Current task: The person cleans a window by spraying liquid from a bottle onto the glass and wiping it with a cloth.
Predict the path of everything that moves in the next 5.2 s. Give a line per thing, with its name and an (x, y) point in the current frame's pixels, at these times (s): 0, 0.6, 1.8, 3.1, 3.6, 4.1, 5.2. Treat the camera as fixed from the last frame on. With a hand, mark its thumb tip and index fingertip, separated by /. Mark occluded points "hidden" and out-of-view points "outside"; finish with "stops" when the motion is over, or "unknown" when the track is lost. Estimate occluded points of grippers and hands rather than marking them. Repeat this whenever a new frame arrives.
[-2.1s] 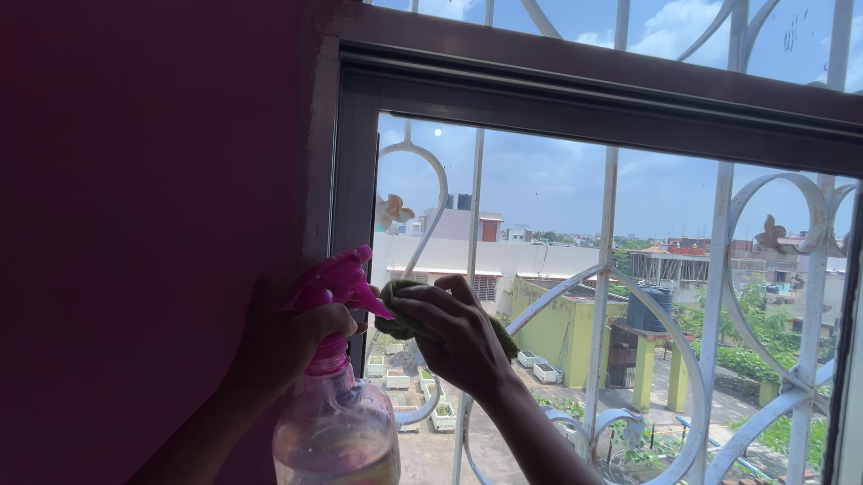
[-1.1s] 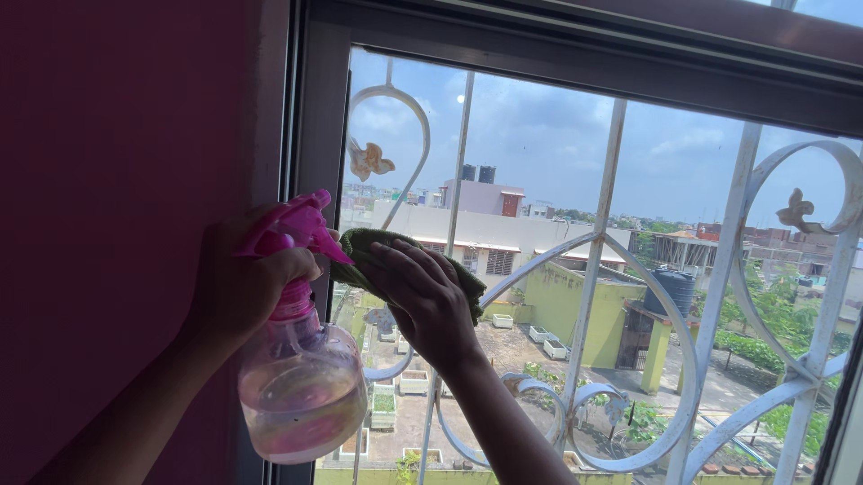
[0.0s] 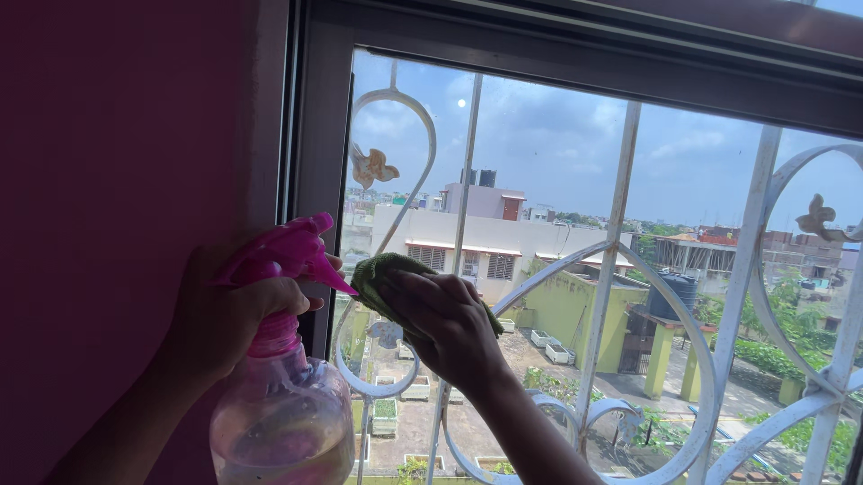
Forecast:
clear spray bottle with pink trigger: (279, 370) (286, 369) (287, 377) (285, 387) (283, 389) (283, 393) (279, 405)
green cloth: (391, 282) (399, 230) (397, 294) (390, 330) (412, 282) (397, 334) (386, 293)
left hand: (294, 303)/(318, 233) (302, 299)/(322, 250) (307, 313)/(331, 254) (304, 328)/(329, 269) (307, 334)/(326, 276) stops
right hand: (401, 325)/(384, 296) (412, 266)/(392, 227) (407, 304)/(380, 304) (378, 351)/(357, 358) (411, 310)/(398, 289) (395, 363)/(371, 348) (385, 332)/(363, 299)

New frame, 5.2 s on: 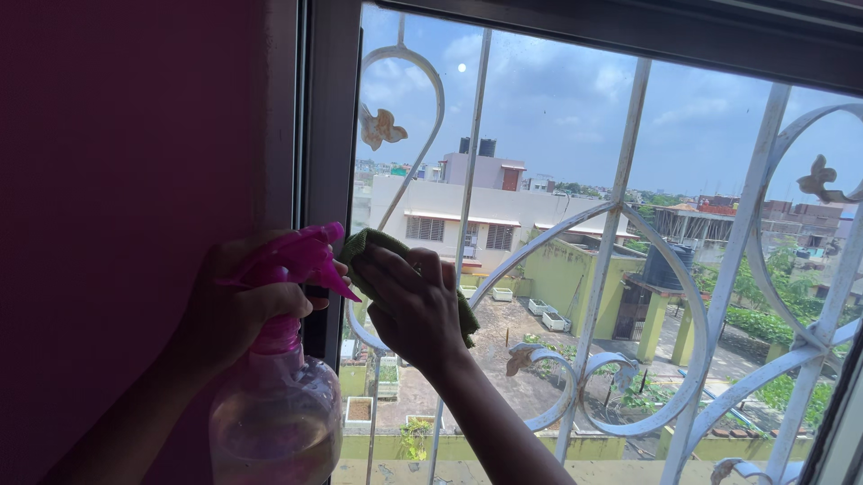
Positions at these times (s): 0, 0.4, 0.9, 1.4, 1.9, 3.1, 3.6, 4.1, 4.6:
clear spray bottle with pink trigger: (276, 368) (279, 372) (279, 378) (271, 385) (269, 387) (254, 388) (265, 396) (273, 399) (269, 412)
green cloth: (380, 259) (383, 300) (375, 344) (383, 273) (373, 312) (366, 280) (368, 319) (381, 281) (377, 325)
left hand: (297, 303)/(321, 242) (299, 314)/(325, 249) (302, 322)/(323, 262) (293, 335)/(316, 273) (289, 332)/(310, 266) (268, 336)/(291, 260) (281, 341)/(303, 262) (290, 349)/(311, 270) (287, 358)/(314, 277)
right hand: (380, 298)/(357, 265) (375, 335)/(352, 310) (371, 364)/(348, 374) (385, 318)/(360, 282) (371, 353)/(346, 328) (354, 314)/(339, 287) (357, 349)/(343, 333) (374, 304)/(356, 291) (363, 353)/(347, 341)

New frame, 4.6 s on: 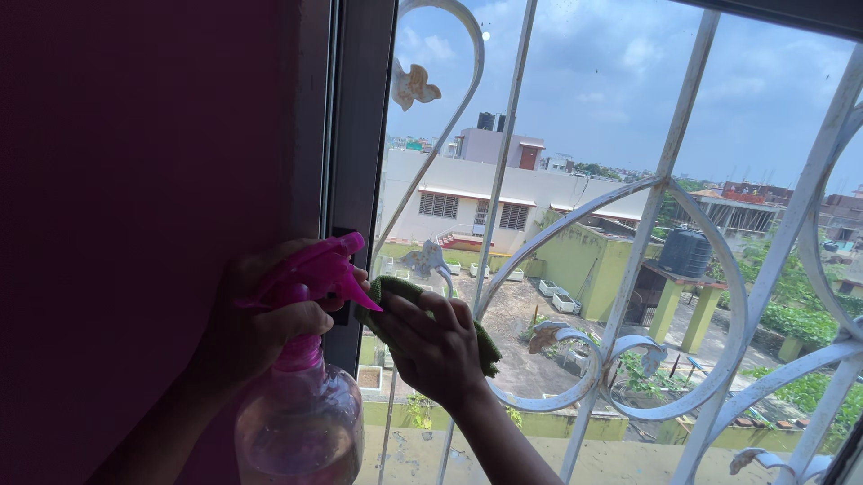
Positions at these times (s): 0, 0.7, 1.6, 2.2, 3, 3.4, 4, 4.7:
clear spray bottle with pink trigger: (298, 377) (292, 381) (277, 395) (279, 410) (274, 410) (276, 414) (278, 418) (274, 421)
green cloth: (402, 300) (399, 289) (383, 350) (389, 328) (376, 394) (400, 280) (386, 351) (407, 309)
left hand: (318, 326)/(345, 248) (310, 329)/(335, 254) (294, 347)/(323, 269) (291, 367)/(324, 286) (293, 363)/(322, 284) (289, 370)/(322, 290) (293, 374)/(326, 297) (290, 377)/(318, 294)
right hand: (387, 328)/(372, 314) (391, 316)/(377, 297) (381, 373)/(366, 364) (385, 361)/(375, 343) (380, 402)/(362, 391) (399, 311)/(380, 293) (388, 380)/(363, 370) (405, 346)/(414, 311)

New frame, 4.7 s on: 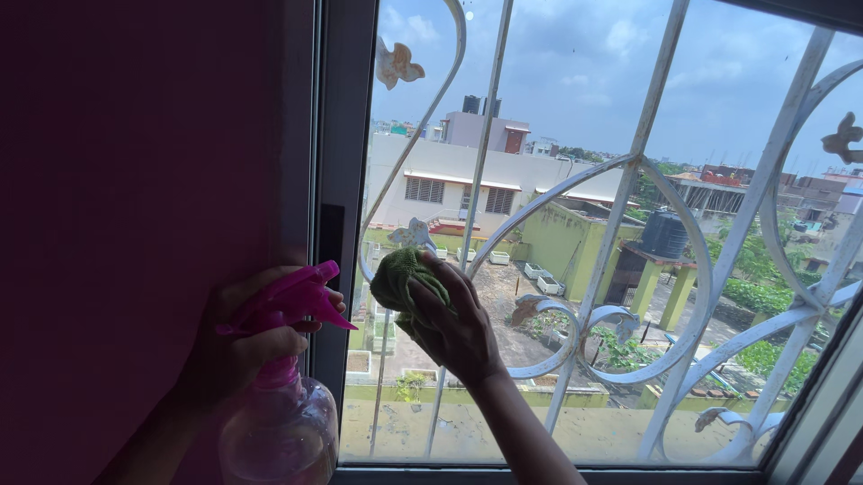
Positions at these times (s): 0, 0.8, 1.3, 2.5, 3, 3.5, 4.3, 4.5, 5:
clear spray bottle with pink trigger: (278, 389) (289, 390) (286, 396) (283, 404) (286, 412) stops
green cloth: (402, 283) (372, 357) (389, 265) (381, 349) (387, 330) (382, 363) (389, 324) (389, 338) (385, 376)
left hand: (292, 347)/(316, 270) (301, 349)/(326, 276) (297, 356)/(325, 279) (296, 360)/(323, 284) (298, 366)/(324, 285) (295, 367)/(321, 285) (300, 365)/(321, 292) stops
right hand: (400, 319)/(409, 285) (385, 387)/(374, 361) (400, 294)/(382, 283) (388, 369)/(367, 367) (387, 354)/(370, 344) (382, 383)/(369, 379) (395, 353)/(385, 332) (391, 363)/(375, 347) (383, 398)/(374, 392)

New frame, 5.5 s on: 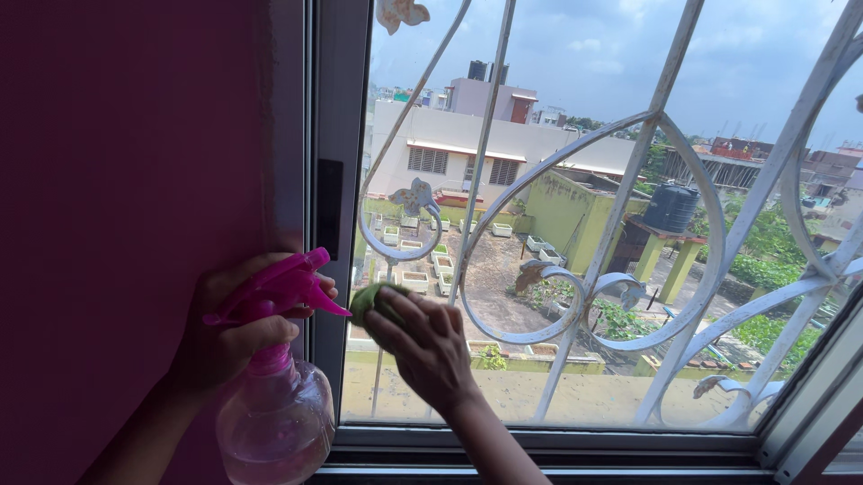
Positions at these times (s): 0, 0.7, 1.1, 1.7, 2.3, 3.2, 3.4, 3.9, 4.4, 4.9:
clear spray bottle with pink trigger: (272, 375) (265, 387) (265, 390) (264, 400) (269, 407) (266, 421) (261, 425) (258, 428) (261, 427) (257, 436)
green cloth: (379, 304) (374, 350) (374, 381) (373, 323) (371, 364) (375, 342) (375, 351) (371, 379) (376, 316) (369, 347)
left hand: (282, 331)/(305, 258) (277, 345)/(301, 267) (278, 346)/(302, 270) (276, 356)/(299, 279) (281, 370)/(309, 293) (275, 390)/(304, 314) (273, 394)/(303, 316) (270, 394)/(299, 317) (273, 397)/(301, 323) (269, 413)/(300, 334)
right hand: (381, 331)/(367, 313) (372, 367)/(349, 358) (368, 400)/(347, 398) (373, 347)/(359, 334) (375, 383)/(356, 375) (377, 362)/(363, 351) (370, 372)/(360, 360) (371, 400)/(351, 391) (380, 340)/(365, 325) (366, 369)/(355, 358)

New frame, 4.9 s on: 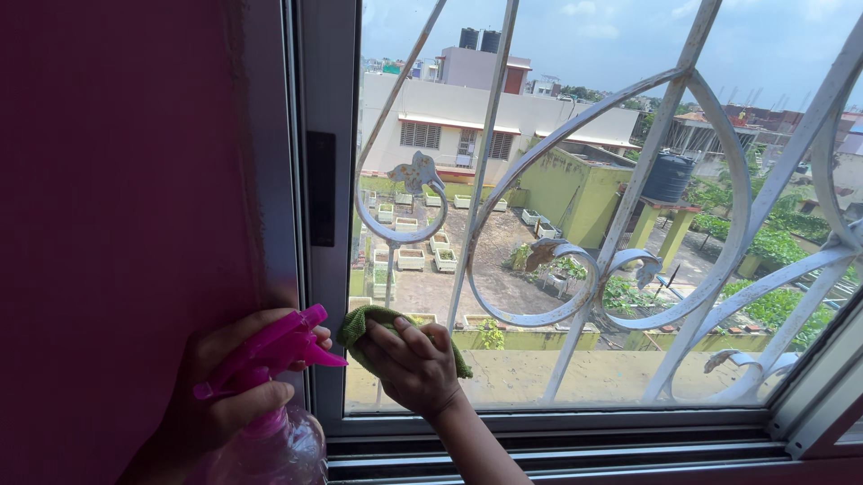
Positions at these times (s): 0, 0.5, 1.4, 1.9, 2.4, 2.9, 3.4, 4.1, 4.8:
clear spray bottle with pink trigger: (267, 420) (268, 418) (265, 433) (263, 438) (267, 440) (269, 447) (274, 441) (280, 442) (259, 434)
green cloth: (374, 329) (376, 367) (377, 346) (371, 387) (373, 354) (377, 386) (369, 400) (370, 399) (354, 386)
left hand: (278, 398)/(305, 318) (280, 394)/(305, 314) (279, 410)/(302, 328) (274, 412)/(298, 331) (275, 418)/(300, 337) (281, 424)/(301, 341) (287, 413)/(310, 335) (293, 420)/(308, 345) (260, 408)/(290, 331)
right hand: (371, 351)/(360, 341) (371, 390)/(357, 382) (375, 366)/(360, 360) (366, 410)/(353, 409) (370, 371)/(359, 361) (373, 407)/(361, 399) (376, 424)/(363, 416) (368, 415)/(355, 404) (367, 398)/(352, 377)

